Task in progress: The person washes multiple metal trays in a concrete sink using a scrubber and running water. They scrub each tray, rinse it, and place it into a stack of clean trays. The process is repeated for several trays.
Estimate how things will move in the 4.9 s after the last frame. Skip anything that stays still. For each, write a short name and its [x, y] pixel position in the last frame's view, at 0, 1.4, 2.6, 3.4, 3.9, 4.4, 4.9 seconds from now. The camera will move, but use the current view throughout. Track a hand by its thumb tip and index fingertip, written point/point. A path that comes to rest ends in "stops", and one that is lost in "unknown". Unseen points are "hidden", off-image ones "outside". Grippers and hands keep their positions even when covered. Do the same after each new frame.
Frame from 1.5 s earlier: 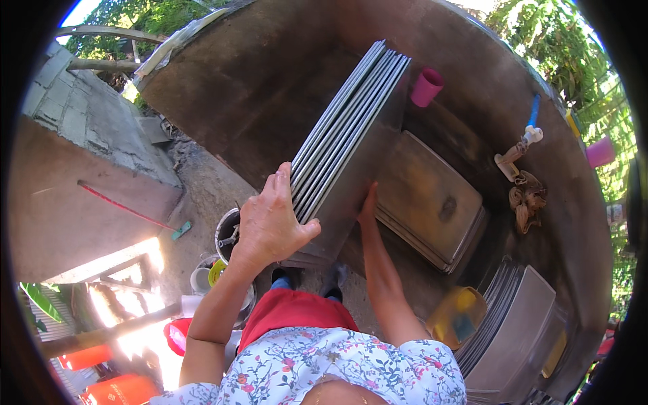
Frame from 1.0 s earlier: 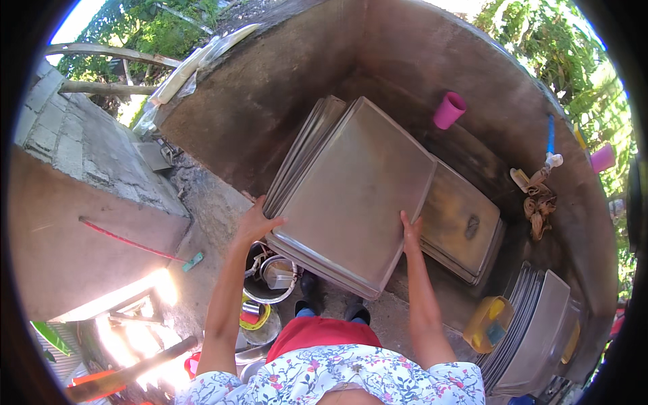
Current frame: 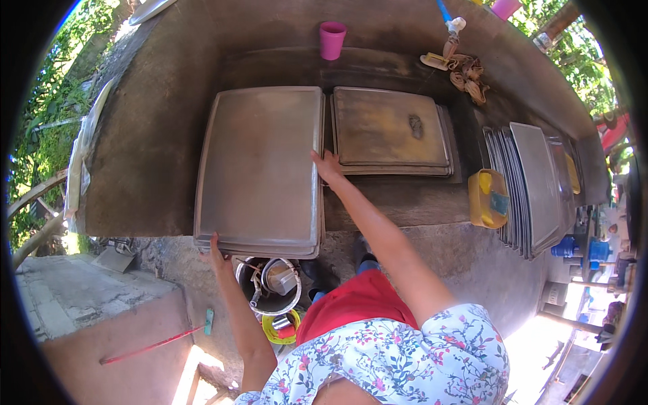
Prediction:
gray scrubber: [415, 126] [391, 114] [348, 114] [387, 109] [359, 147] [402, 150] [400, 139]
left hand: [213, 233]/[204, 240] [334, 153]/[330, 141] [341, 158]/[338, 141] [350, 156]/[347, 139] [345, 145]/[341, 137] [345, 146]/[341, 130] [343, 145]/[339, 130]
right hand: [313, 151]/[329, 150] [385, 119]/[387, 115] [348, 125]/[346, 115] [374, 123]/[374, 117] [361, 150]/[360, 148] [396, 152]/[396, 150] [398, 142]/[401, 138]

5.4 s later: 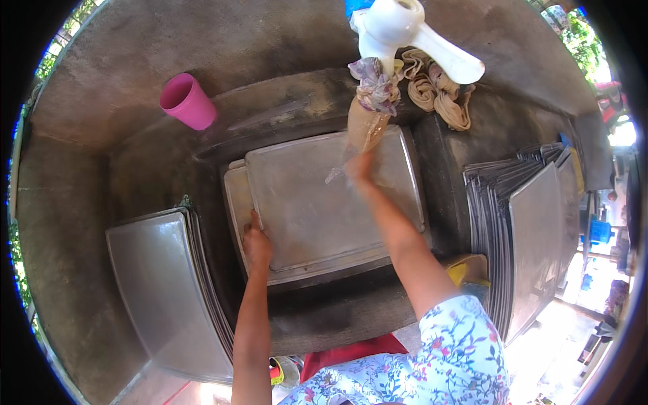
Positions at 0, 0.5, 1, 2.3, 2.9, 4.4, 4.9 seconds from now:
metal baking tray: [332, 197] [331, 195] [330, 198] [335, 194] [321, 213] [171, 296] [171, 296]
gray scrubber: [303, 180] [273, 157] [340, 171] [335, 237] [405, 241] [382, 174] [393, 147]
left hand: [261, 232]/[253, 210] [265, 237]/[256, 213] [266, 234]/[257, 211] [262, 220]/[254, 211] [267, 240]/[265, 244] [250, 243]/[244, 236] [254, 246]/[246, 237]
right hand: [362, 147]/[366, 138] [273, 162]/[276, 148] [324, 176]/[324, 165] [336, 245]/[331, 239] [404, 229]/[406, 220] [372, 177]/[369, 161] [374, 153]/[377, 139]

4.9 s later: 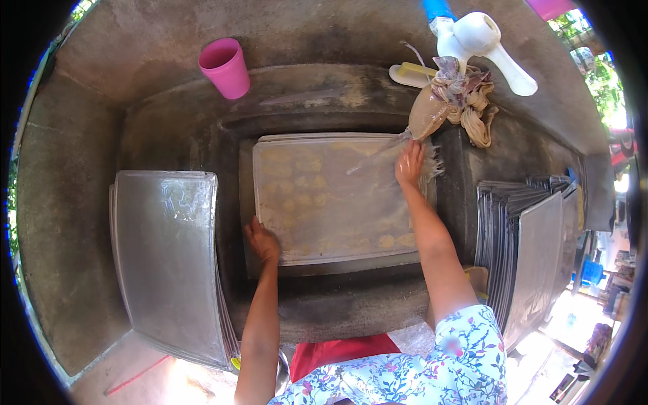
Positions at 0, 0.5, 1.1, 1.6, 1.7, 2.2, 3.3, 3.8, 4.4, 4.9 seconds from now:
gray scrubber: [413, 153] [376, 153] [323, 165] [281, 167] [271, 209] [283, 250] [408, 219] [360, 211] [268, 188] [395, 234]
left hand: [261, 227]/[255, 217] [263, 226]/[257, 217] [264, 222]/[260, 215] [258, 219]/[261, 214] [251, 219]/[261, 214] [237, 219]/[262, 212] [261, 221]/[254, 212] [258, 221]/[253, 213] [244, 214]/[249, 211] [263, 209]/[255, 210]
right hand: [394, 156]/[399, 143] [358, 159]/[363, 144] [311, 183]/[310, 167] [285, 182]/[279, 170] [276, 220]/[267, 211] [294, 248]/[283, 239] [397, 225]/[401, 211] [353, 218]/[356, 203] [262, 202]/[258, 184] [388, 229]/[395, 222]

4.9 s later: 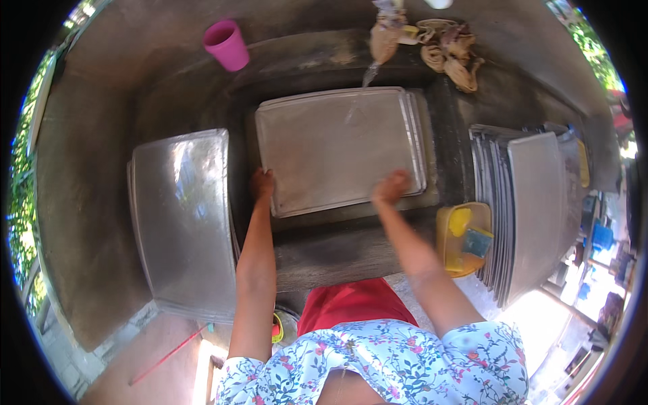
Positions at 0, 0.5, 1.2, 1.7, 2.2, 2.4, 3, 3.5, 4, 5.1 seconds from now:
metal baking tray: [336, 151] [333, 143] [284, 167] [191, 229] [182, 215] stops
metal baking tray: hidden hidden [396, 139] [396, 139] [339, 144] [340, 147] [339, 150] [341, 147] stops
gray scrubber: [397, 181] [406, 183] [380, 205] [247, 166] [349, 173] [403, 120] [399, 103] [349, 103] [325, 113] [281, 166]
left hand: [271, 170]/[264, 172] [264, 152]/[255, 158] [232, 217]/[227, 217] [203, 300]/[205, 307] [268, 177]/[263, 171] [274, 180]/[269, 175] [273, 181]/[268, 176] [275, 180]/[270, 175] [279, 180]/[273, 175] [258, 159]/[274, 169]
right hand: [390, 176]/[396, 170] [395, 184]/[397, 174] [379, 186]/[379, 184] [238, 171]/[239, 166] [347, 184]/[341, 173] [387, 120]/[399, 110] [384, 98]/[392, 89] [339, 109]/[342, 96] [319, 121]/[314, 109] [282, 172]/[277, 161]

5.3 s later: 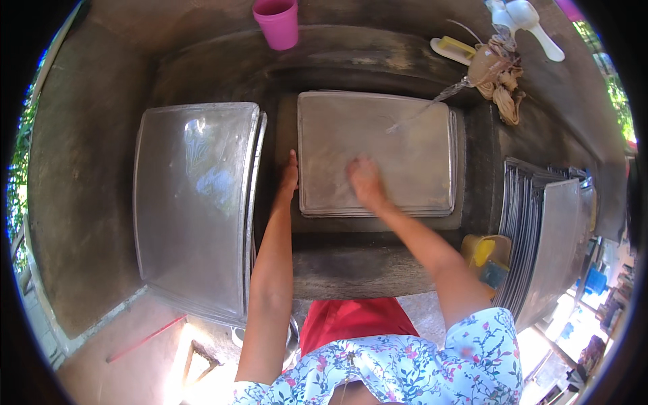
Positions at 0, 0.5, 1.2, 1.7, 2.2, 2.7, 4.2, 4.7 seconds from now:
metal baking tray: [375, 152] [372, 153] [368, 152] [377, 153] [266, 189] [196, 218] [194, 202] [194, 202]
metal baking tray: hidden hidden hidden hidden [423, 167] [423, 167] [382, 153] [380, 151]
gray scrubber: [360, 168] [441, 183] [444, 166] [409, 217] [376, 221] [285, 154] [423, 116] [400, 135]
left hand: [290, 150]/[298, 164] [299, 165]/[294, 163] [295, 163]/[287, 160] [306, 157]/[301, 159] [209, 264]/[208, 270] [199, 298]/[197, 307] [301, 174]/[295, 161] [306, 172]/[300, 159]
right hand: [351, 179]/[344, 165] [432, 186]/[434, 173] [436, 160]/[438, 157] [417, 204]/[414, 206] [374, 195]/[374, 186] [273, 159]/[285, 145] [413, 116]/[419, 108] [385, 141]/[388, 126]

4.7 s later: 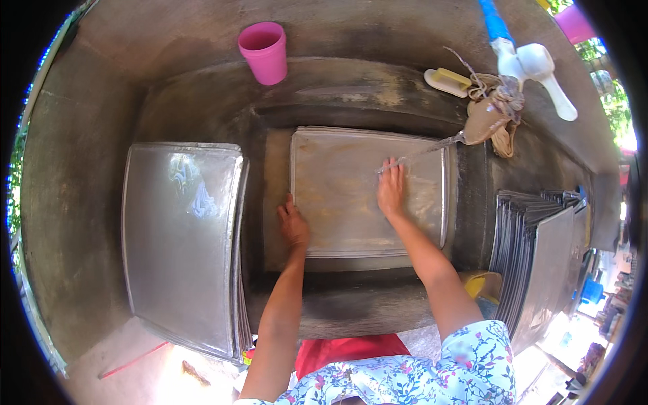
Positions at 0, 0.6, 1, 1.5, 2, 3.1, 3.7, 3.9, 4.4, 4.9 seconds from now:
metal baking tray: [370, 191] [367, 190] [366, 193] [365, 195] [369, 196] [384, 188] [383, 189] [380, 190] [394, 189] [378, 194]
gray scrubber: [391, 171] [319, 138] [356, 167] [307, 168] [302, 238] [389, 193] [336, 157] [326, 223] [343, 184] [439, 220]
left hand: [295, 210]/[289, 196] [298, 209]/[291, 196] [294, 206]/[291, 194] [285, 211]/[291, 195] [287, 205]/[291, 194] [298, 210]/[292, 195] [296, 210]/[290, 198] [288, 204]/[289, 197] [319, 190]/[313, 195] [328, 214]/[318, 217]
right hand: [375, 177]/[379, 162] [320, 154]/[316, 141] [350, 182]/[348, 168] [310, 186]/[302, 175] [313, 239]/[302, 234] [387, 198]/[389, 183] [331, 167]/[333, 153] [326, 230]/[322, 220] [342, 193]/[341, 183] [444, 209]/[441, 198]

